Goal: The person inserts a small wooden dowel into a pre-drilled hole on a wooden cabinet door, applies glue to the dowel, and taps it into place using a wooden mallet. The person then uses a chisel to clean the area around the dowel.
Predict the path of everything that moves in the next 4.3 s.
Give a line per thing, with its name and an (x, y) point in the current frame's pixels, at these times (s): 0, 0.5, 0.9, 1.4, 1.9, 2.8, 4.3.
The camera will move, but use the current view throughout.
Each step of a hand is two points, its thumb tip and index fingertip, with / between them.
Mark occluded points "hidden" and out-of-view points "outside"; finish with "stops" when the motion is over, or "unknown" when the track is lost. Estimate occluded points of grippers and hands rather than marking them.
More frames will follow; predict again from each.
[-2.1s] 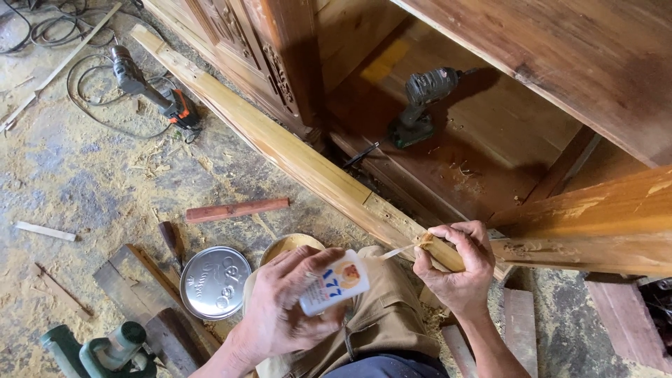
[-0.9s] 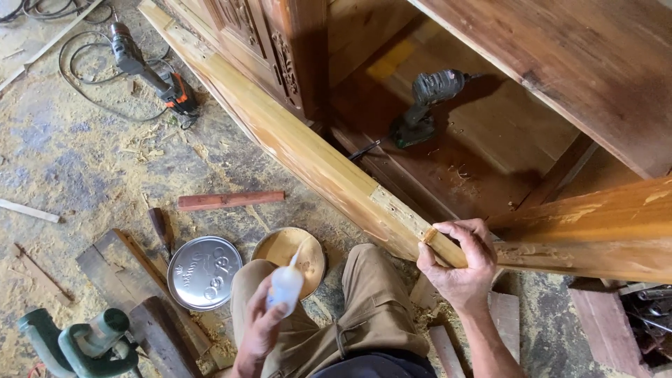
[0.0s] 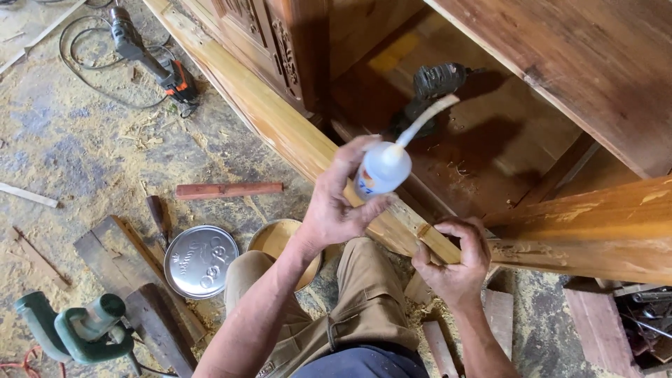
white super glue bottle: (382, 171) (331, 236) (330, 287) (283, 306) (270, 324) (281, 325) (314, 287)
wooden cabinet door: (294, 149) (303, 155) (307, 158) (289, 158) (292, 192) (297, 199) (302, 153)
left hand: (398, 201)/(380, 142) (344, 263)/(327, 210) (339, 309)/(337, 259) (293, 338)/(281, 286) (280, 350)/(273, 300) (291, 355)/(295, 305) (325, 316)/(317, 265)
right hand: (422, 239)/(436, 226) (430, 234)/(442, 226) (423, 252)/(444, 235) (403, 286)/(423, 274) (388, 315)/(410, 305) (388, 328)/(411, 312) (422, 273)/(443, 265)

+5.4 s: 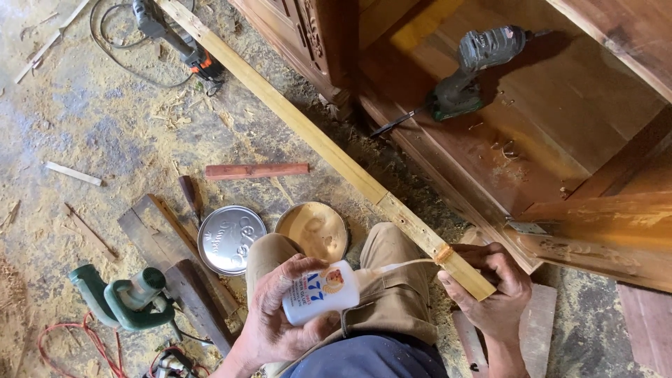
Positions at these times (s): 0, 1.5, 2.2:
white super glue bottle: (321, 293) (222, 324) (199, 309)
wooden cabinet door: (315, 142) (380, 143) (373, 138)
left hand: (329, 326)/(327, 270) (231, 337)/(237, 290) (231, 317)/(210, 282)
right hand: (443, 274)/(466, 267) (515, 212)/(534, 197) (508, 207)/(525, 192)

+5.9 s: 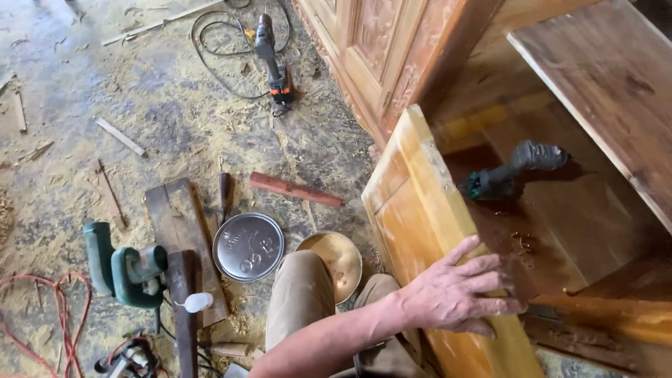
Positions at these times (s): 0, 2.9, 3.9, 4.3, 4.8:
wooden cabinet door: (436, 247) (401, 195) (401, 195) hidden hidden
dark wooden club mallet: (184, 310) (184, 310) (208, 300) (202, 297) (157, 284)
wood-handled chisel: (224, 196) (224, 196) (226, 185) (176, 157) (150, 180)
left hand: (489, 339)/(520, 301) (206, 209)/(200, 211) (216, 322)/(191, 317) (201, 327)/(183, 318) (179, 302)/(157, 302)
right hand: outside/(555, 355) (357, 234)/(354, 221) (236, 190)/(247, 175) (211, 147)/(208, 138) (158, 196)/(148, 187)

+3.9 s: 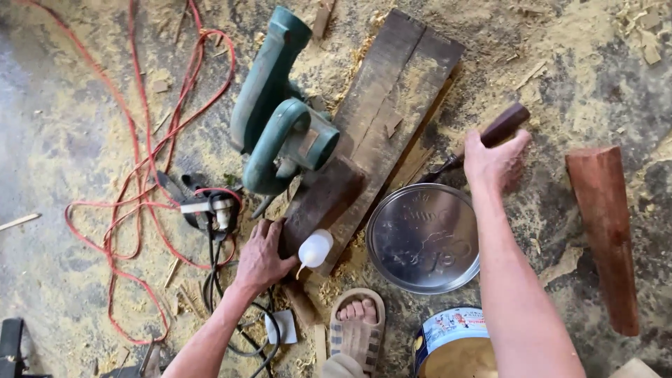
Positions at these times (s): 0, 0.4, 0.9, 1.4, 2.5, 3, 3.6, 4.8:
dark wooden club mallet: (310, 213) (309, 215) (286, 177) (279, 170) (356, 109) (335, 119) (304, 113) (277, 134)
wood-handled chisel: (485, 140) (567, 94) (440, 64) (417, 75) hidden (440, 61) (421, 109) (337, 125)
left hand: (298, 257)/(282, 219) (284, 265)/(275, 224) (288, 256)/(266, 217) (285, 251)/(260, 211) (307, 235)/(268, 147) (303, 233)/(270, 155) (305, 228)/(252, 157) (280, 246)/(219, 173)
right hand: (470, 133)/(509, 131) (584, 84)/(621, 65) (404, 81)/(411, 59) (386, 100)/(407, 99) (382, 90)/(401, 91) (405, 72)/(418, 75) (395, 97)/(403, 89) (329, 147)/(315, 120)

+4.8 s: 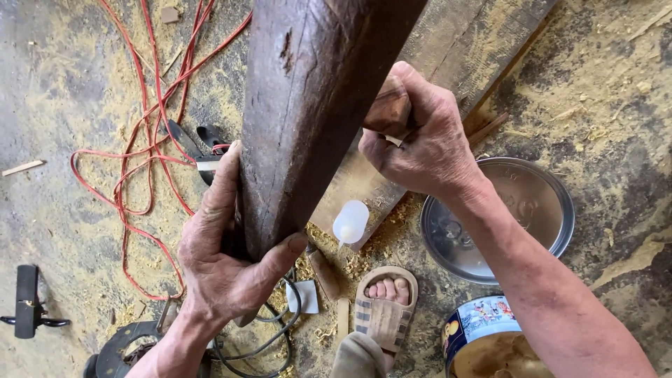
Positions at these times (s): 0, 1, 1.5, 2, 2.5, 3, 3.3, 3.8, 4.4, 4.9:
dark wooden club mallet: (310, 110) (315, 112) (332, 115) (343, 117) (408, 98) (349, 115) (337, 173) (333, 177) (331, 182) (376, 203)
wood-handled chisel: (390, 107) (399, 110) hidden hidden hidden (542, 45) (587, 61) (585, 117) stops
small wooden dowel chip: hidden hidden hidden hidden hidden (420, 135) (420, 135) hidden hidden outside
left hand: (298, 243)/(236, 150) (295, 251)/(237, 154) (293, 281)/(217, 174) (300, 280)/(228, 178) (320, 240)/(300, 159) (299, 228)/(281, 165) (302, 230)/(299, 173) (302, 213)/(299, 172) (303, 217)/(290, 172) outside
right hand: (369, 131)/(358, 96) (375, 133)/(372, 116) (386, 124)/(377, 96) (407, 89)/(419, 82) (404, 83)/(427, 104) (510, 10)/(507, 26) (572, 84)/(597, 50) (429, 82)/(417, 78) (440, 119)/(448, 117) outside

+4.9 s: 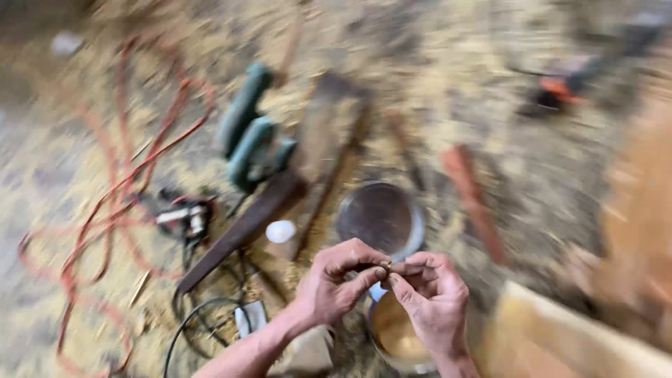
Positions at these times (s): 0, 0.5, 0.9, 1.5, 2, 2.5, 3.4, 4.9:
wooden cabinet door: (556, 341) outside outside outside outside outside outside outside
small wooden dowel chip: (385, 269) outside outside outside outside outside outside outside
left hand: (380, 274)/(386, 269) outside outside outside outside outside outside outside
right hand: (393, 286)/(408, 263) outside outside outside outside outside outside outside

